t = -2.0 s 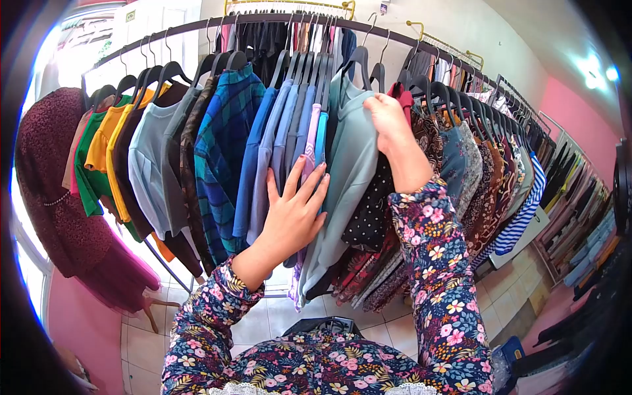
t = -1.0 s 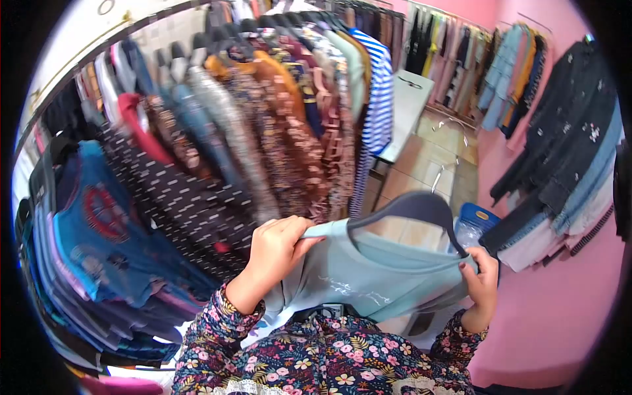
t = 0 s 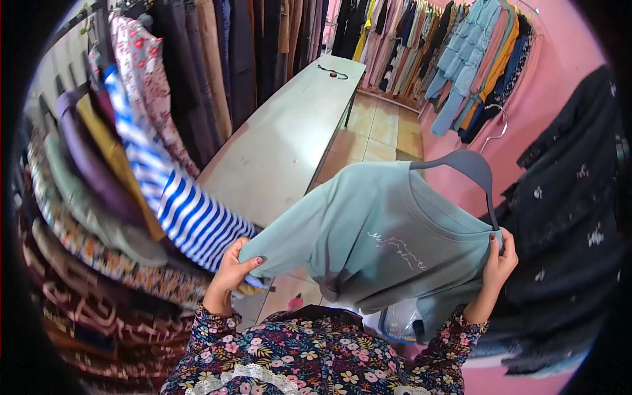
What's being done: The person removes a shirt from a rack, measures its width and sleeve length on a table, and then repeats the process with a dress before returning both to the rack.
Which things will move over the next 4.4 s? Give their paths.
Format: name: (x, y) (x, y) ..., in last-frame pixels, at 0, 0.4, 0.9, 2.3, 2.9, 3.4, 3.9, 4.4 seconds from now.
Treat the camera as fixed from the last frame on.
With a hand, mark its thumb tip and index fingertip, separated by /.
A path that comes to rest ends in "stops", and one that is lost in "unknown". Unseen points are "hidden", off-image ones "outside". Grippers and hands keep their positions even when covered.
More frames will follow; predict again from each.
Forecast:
sage green T-shirt dress on black hanger: (390, 242) (418, 119) (418, 63) (331, 59) (307, 89) (312, 83) (319, 83) (315, 102)
round black tape measure with strap: (333, 74) (333, 74) (333, 74) (333, 74) (333, 74) (333, 74) (333, 74) (365, 92)
left hand: (262, 258)/(252, 254) (315, 151)/(307, 156) (314, 111)/(306, 107) (259, 112)/(256, 110) (258, 141)/(254, 136) (266, 133)/(258, 128) (272, 151)/(262, 144) (293, 162)/(278, 155)
right hand: (495, 236)/(498, 231) (494, 177)/(496, 176) (457, 97)/(457, 94) (324, 41)/(322, 40) (303, 92)/(300, 87) (340, 91)/(338, 83) (335, 94)/(332, 85) (357, 84)/(357, 82)

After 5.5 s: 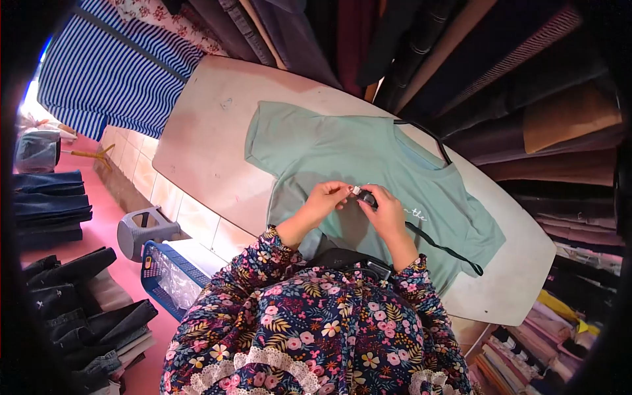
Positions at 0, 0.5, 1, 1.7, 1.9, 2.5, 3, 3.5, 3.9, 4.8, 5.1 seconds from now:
round black tape measure with strap: (366, 197) (362, 187) (362, 187) (383, 193) (400, 201) (442, 226) (468, 244) (476, 247) stops
left hand: (351, 191)/(356, 190) (314, 161)/(312, 156) (311, 163)/(312, 155) (311, 166)/(315, 154) (311, 165)/(315, 153) (309, 163)/(314, 151) stops
right hand: (361, 201)/(366, 187) (362, 193)/(366, 181) (360, 193)/(364, 183) (379, 199)/(384, 188) (394, 206)/(400, 195) (433, 229)/(439, 219) (456, 246)/(463, 237) (464, 249)/(471, 239) stops

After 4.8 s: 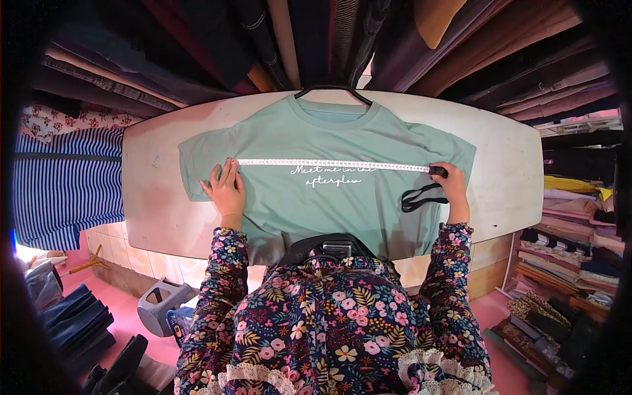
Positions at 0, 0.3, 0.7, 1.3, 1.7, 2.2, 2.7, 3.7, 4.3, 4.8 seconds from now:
sage green T-shirt dress on black hanger: (331, 180) (331, 180) (331, 180) (316, 197) (324, 191) (322, 199) (325, 195) (324, 206) stops
round black tape measure with strap: (438, 172) (438, 172) (447, 163) (437, 172) (448, 186) (439, 185) (418, 152) (336, 155) (367, 142) (373, 141)
right hand: (434, 179)/(435, 165) (432, 179)/(434, 165) (438, 165)/(442, 157) (429, 172)/(433, 165) (440, 181)/(443, 180) (432, 181)/(435, 180) (409, 152)/(415, 148) (332, 162)/(332, 149) (364, 149)/(365, 136) (369, 149)/(370, 135)

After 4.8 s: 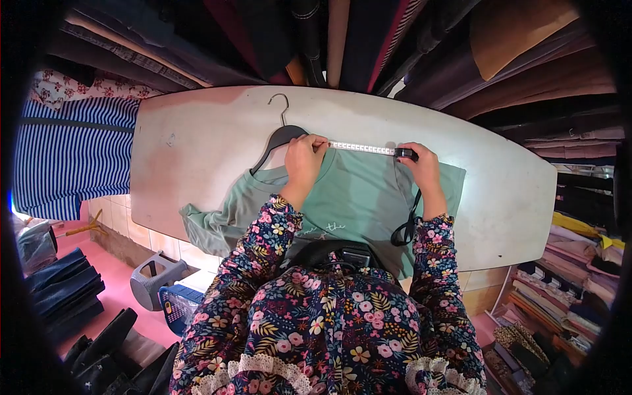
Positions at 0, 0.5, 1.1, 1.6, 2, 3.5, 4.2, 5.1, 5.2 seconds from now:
round black tape measure with strap: (406, 153) (406, 153) (411, 158) (430, 164) (461, 170) (505, 248) (426, 213) (407, 208) (407, 207)
left hand: (325, 146)/(322, 143) (325, 145)/(322, 143) (396, 154)/(398, 150) (383, 150)/(381, 149) (380, 151)/(378, 149) (372, 158)/(375, 145) (422, 200)/(419, 202) (406, 165)/(408, 162) (404, 166)/(407, 162)
right hand: (400, 160)/(403, 147) (400, 159)/(403, 146) (409, 164)/(412, 151) (427, 168)/(429, 158) (454, 175)/(456, 164) (499, 248)/(507, 242) (421, 213)/(429, 209) (405, 207)/(413, 207) (403, 207)/(412, 207)

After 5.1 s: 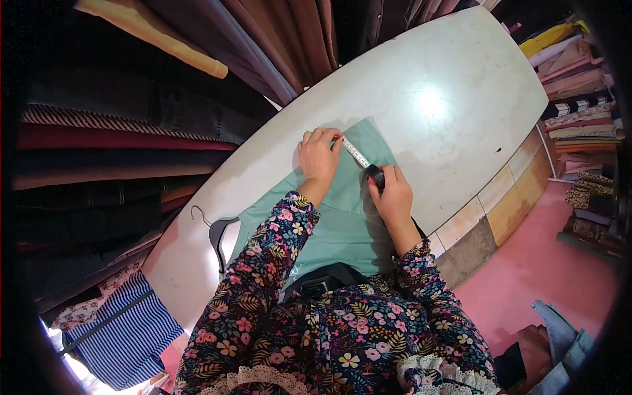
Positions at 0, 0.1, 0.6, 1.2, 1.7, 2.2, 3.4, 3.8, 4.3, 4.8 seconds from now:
sage green T-shirt dress on black hanger: (331, 227) (331, 227) (331, 227) (331, 227) (331, 227) (331, 227) (285, 206) (273, 180) (298, 201) (322, 183)
round black tape measure with strap: (376, 176) (376, 175) (383, 183) (401, 210) (403, 213) (426, 208) (454, 116) (263, 102) (417, 157) (474, 144)
left hand: (340, 139)/(339, 135) (340, 141)/(339, 136) (337, 153)/(340, 140) (336, 156)/(339, 143) (335, 158)/(339, 145) (296, 189)/(286, 167) (227, 279)/(223, 276) (224, 284)/(223, 282) (225, 280)/(220, 283) (289, 240)/(270, 228)
right hand: (373, 178)/(381, 170) (372, 179)/(380, 171) (380, 186)/(387, 180) (398, 213)/(404, 203) (398, 215)/(405, 205) (420, 211)/(424, 201) (466, 99)/(464, 85) (253, 97)/(246, 73) (413, 145)/(417, 132) (468, 127)/(475, 117)

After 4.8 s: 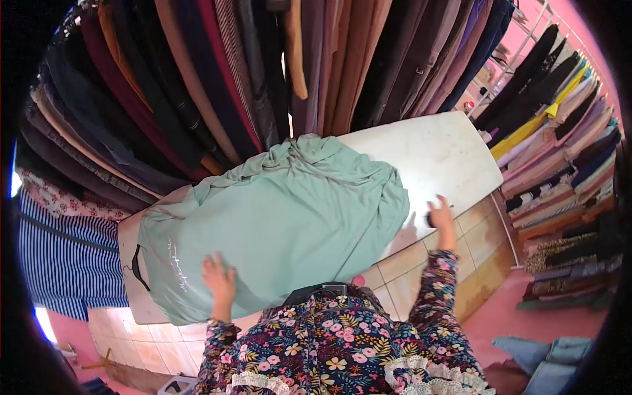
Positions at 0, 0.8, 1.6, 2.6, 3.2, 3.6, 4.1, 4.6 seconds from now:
sage green T-shirt dress on black hanger: (276, 227) (328, 217) (342, 197) (361, 206) (325, 194) (316, 185) (341, 173) (369, 174)
round black tape measure with strap: (432, 219) (444, 251) (442, 273) (437, 243) (445, 219) (419, 185) (405, 174) (429, 183)
left hand: (231, 271)/(216, 254) (332, 144)/(326, 140) (365, 112)/(361, 106) (395, 139)/(385, 148) (319, 215)/(318, 209) (243, 249)/(239, 245) (231, 208)/(227, 203) (304, 129)/(299, 124)
right hand: (429, 202)/(437, 194) (445, 240)/(445, 243) (443, 265)/(443, 264) (439, 232)/(438, 234) (443, 209)/(442, 197) (415, 172)/(407, 176) (405, 163)/(404, 165) (430, 173)/(430, 175)

